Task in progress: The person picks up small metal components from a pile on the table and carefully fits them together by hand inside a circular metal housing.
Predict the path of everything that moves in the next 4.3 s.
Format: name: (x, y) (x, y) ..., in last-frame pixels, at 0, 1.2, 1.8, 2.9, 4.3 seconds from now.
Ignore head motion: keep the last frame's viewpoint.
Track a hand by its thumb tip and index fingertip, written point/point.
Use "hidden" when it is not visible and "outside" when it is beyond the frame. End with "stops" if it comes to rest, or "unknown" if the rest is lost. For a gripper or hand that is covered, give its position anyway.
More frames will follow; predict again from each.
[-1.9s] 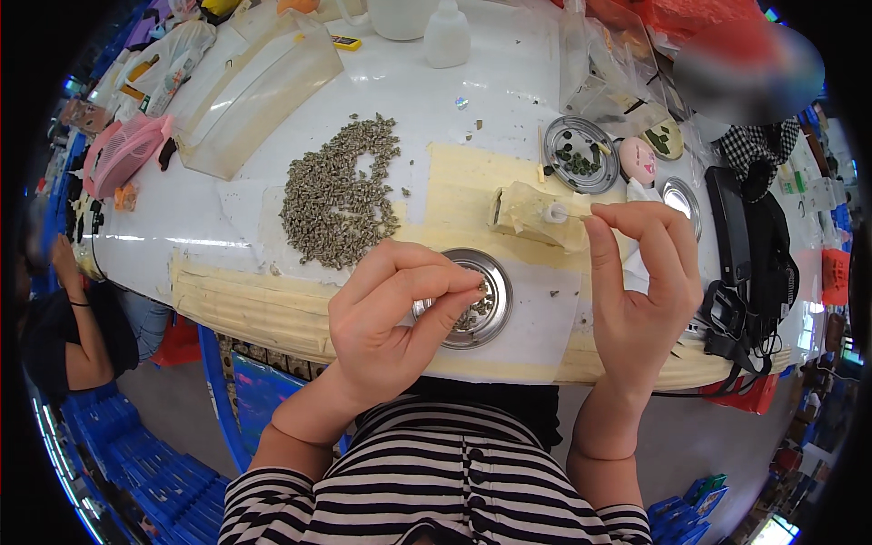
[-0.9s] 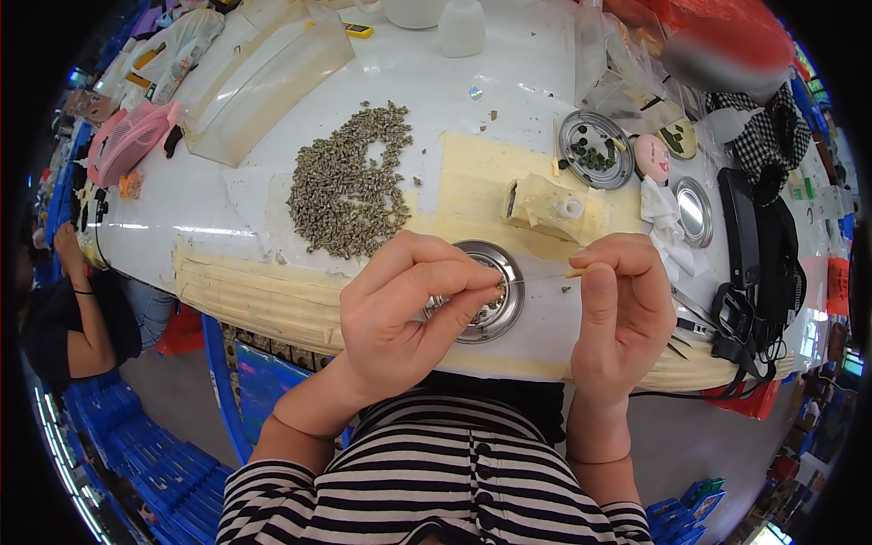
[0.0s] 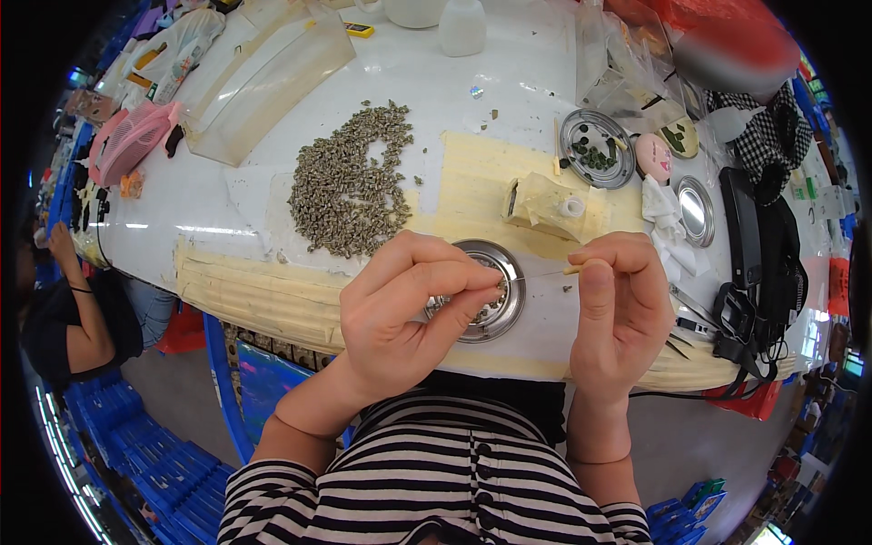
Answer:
needle applicator with wooden handle: (572, 270) (570, 268) (592, 207) (592, 207) (594, 272)
right hand: (575, 260)/(582, 261) (576, 257)/(583, 261) (600, 219)/(616, 207) (498, 308)/(497, 276) (588, 272)/(598, 260)

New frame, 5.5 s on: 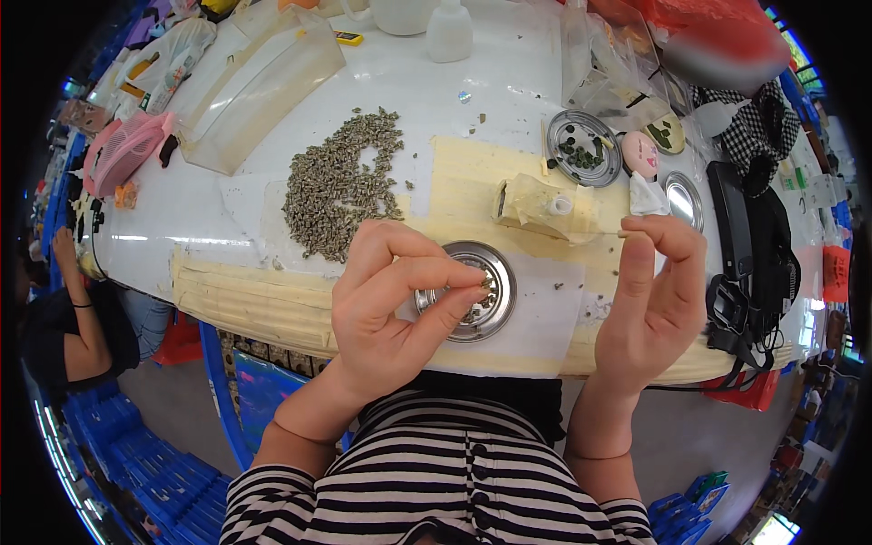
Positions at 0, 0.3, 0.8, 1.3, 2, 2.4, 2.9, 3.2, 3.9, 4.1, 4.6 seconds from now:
needle applicator with wooden handle: (625, 234) (583, 201) stops
small metal component: (486, 283) (484, 285) (486, 286) (495, 293) (500, 311) (490, 289) (500, 302) (500, 321) (494, 304) (489, 292) (494, 307)
left hand: (470, 293)/(467, 274) (471, 294)/(470, 276) (475, 294)/(473, 279) (471, 294)/(475, 278) (477, 321)/(493, 299) (471, 296)/(474, 278) (477, 305)/(485, 294) (479, 324)/(485, 308) (483, 305)/(479, 299) (477, 299)/(472, 291) (485, 308)/(475, 296)
right hand: (615, 233)/(620, 235) (597, 208)/(607, 202) (490, 304)/(498, 286) (501, 301)/(506, 287) (493, 318)/(494, 296) (474, 323)/(478, 292) (495, 302)/(501, 289) (500, 315)/(488, 314) (497, 312)/(501, 294) (492, 314)/(500, 288) (493, 321)/(479, 292)

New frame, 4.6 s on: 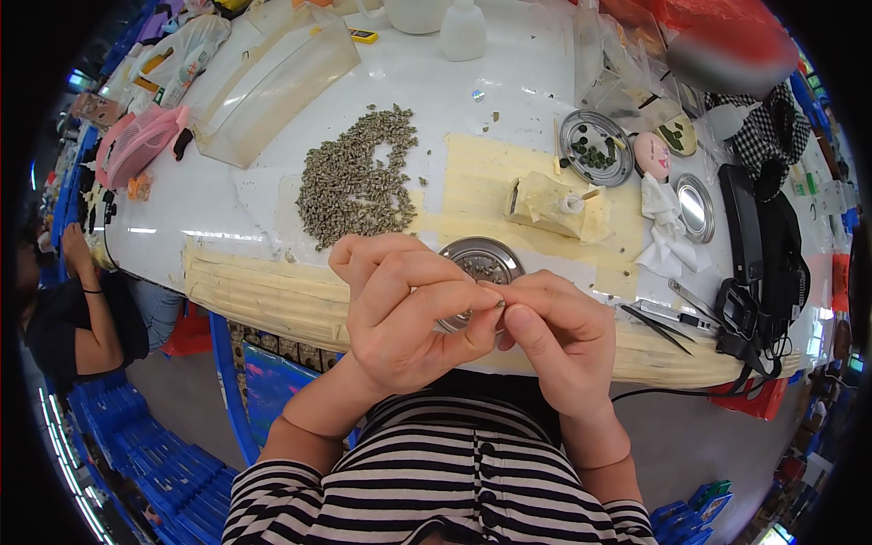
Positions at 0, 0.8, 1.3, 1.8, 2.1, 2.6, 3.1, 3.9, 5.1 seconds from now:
left hand: (495, 305)/(486, 292) (488, 299)/(483, 282) (495, 309)/(490, 297) (489, 302)/(487, 288) (487, 299)/(483, 284) (490, 305)/(491, 295) (488, 302)/(484, 287) (491, 311)/(493, 296) (500, 303)/(504, 285)
right hand: (503, 318)/(490, 288) (500, 309)/(506, 291) (504, 316)/(493, 292) (499, 310)/(513, 295) (501, 306)/(509, 282) (501, 313)/(509, 298) (493, 312)/(507, 285) (504, 316)/(502, 301) (518, 299)/(529, 293)

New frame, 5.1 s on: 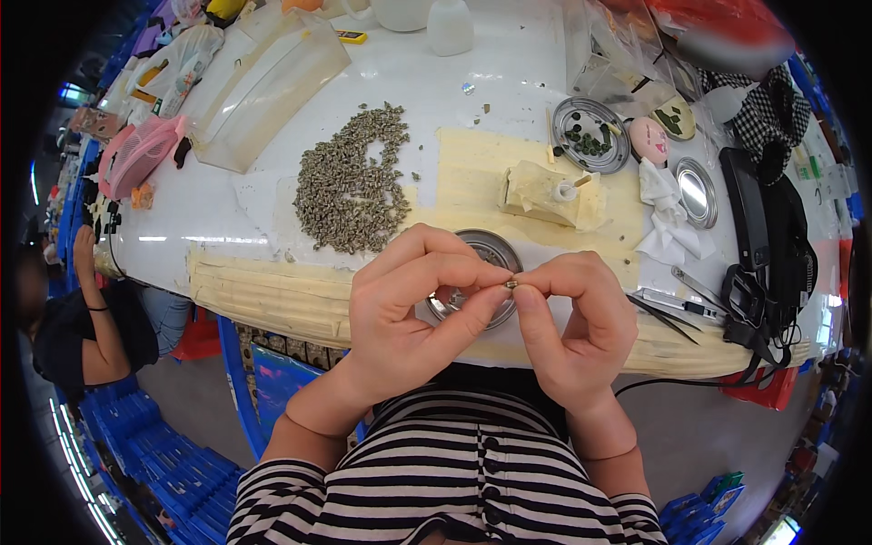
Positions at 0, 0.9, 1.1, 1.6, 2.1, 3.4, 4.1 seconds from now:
small metal component: (511, 283) (523, 297) (526, 299) (526, 293) (516, 273) (549, 298) (541, 309)
small metal component: hidden hidden hidden hidden hidden (602, 275) (624, 283)
left hand: (496, 295)/(498, 276) (499, 305)/(509, 293) (498, 310)/(505, 299) (488, 287)/(489, 263) (498, 285)/(502, 264) (530, 304)/(534, 294) outside
right hand: (514, 289)/(524, 284) (529, 301)/(537, 291) (532, 300)/(538, 291) (528, 302)/(530, 295) (518, 284)/(527, 279) (593, 276)/(610, 271) (627, 283)/(637, 284)

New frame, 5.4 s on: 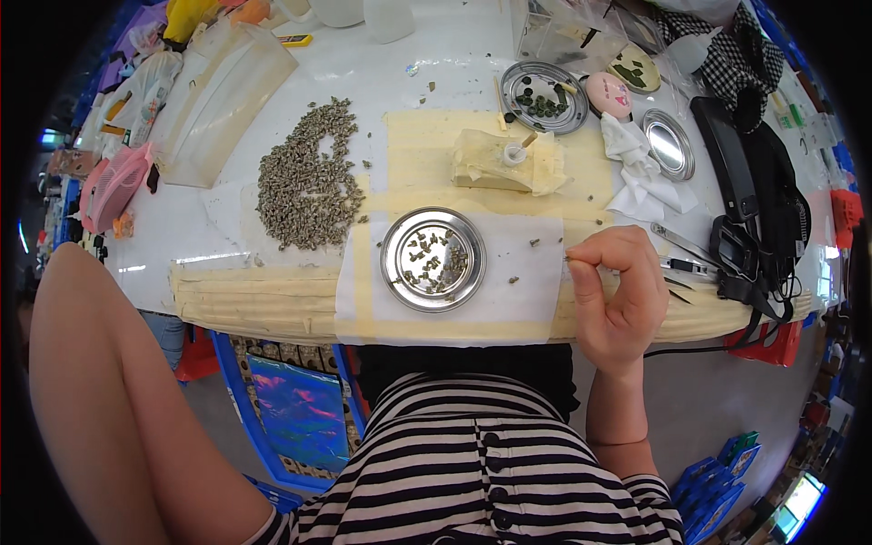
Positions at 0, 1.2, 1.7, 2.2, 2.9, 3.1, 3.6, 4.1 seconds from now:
small metal component: hidden (558, 265) (490, 291) (474, 252) (479, 241) (475, 248) (476, 270) (469, 251)
left hand: outside outside (470, 290)/(491, 287) (458, 268)/(475, 252) (464, 257)/(466, 229) (461, 259)/(460, 224) (463, 281)/(471, 254) (447, 252)/(474, 255)

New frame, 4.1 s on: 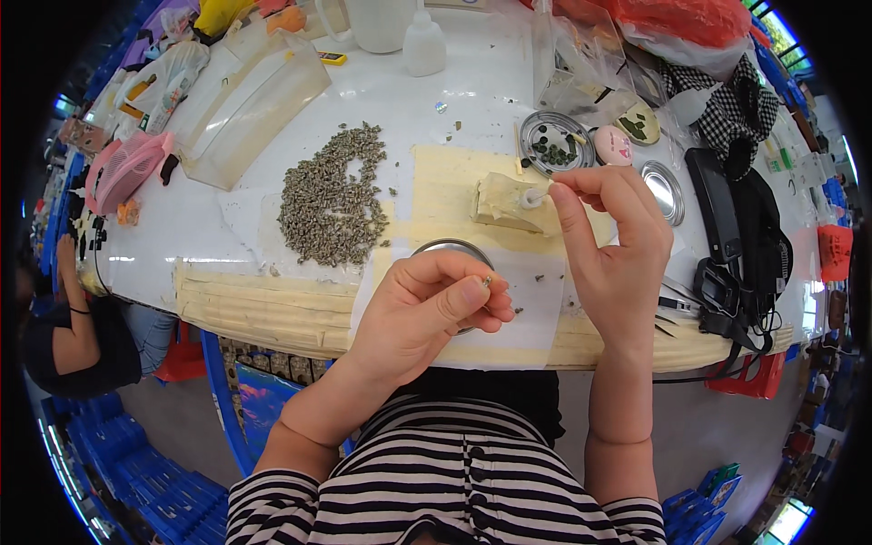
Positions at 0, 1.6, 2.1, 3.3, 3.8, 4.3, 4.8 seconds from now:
needle applicator with wooden handle: (552, 187) (561, 268) (568, 188) (548, 195) stops
small metal component: (488, 281) hidden (489, 288) (522, 314) (527, 300) (524, 302) (522, 292)
right hand: (562, 193)/(572, 183) (566, 265)/(565, 255) (565, 190)/(580, 187) (532, 315)/(538, 300) (534, 301)/(539, 295) (527, 302)/(536, 294) (535, 294)/(538, 288)

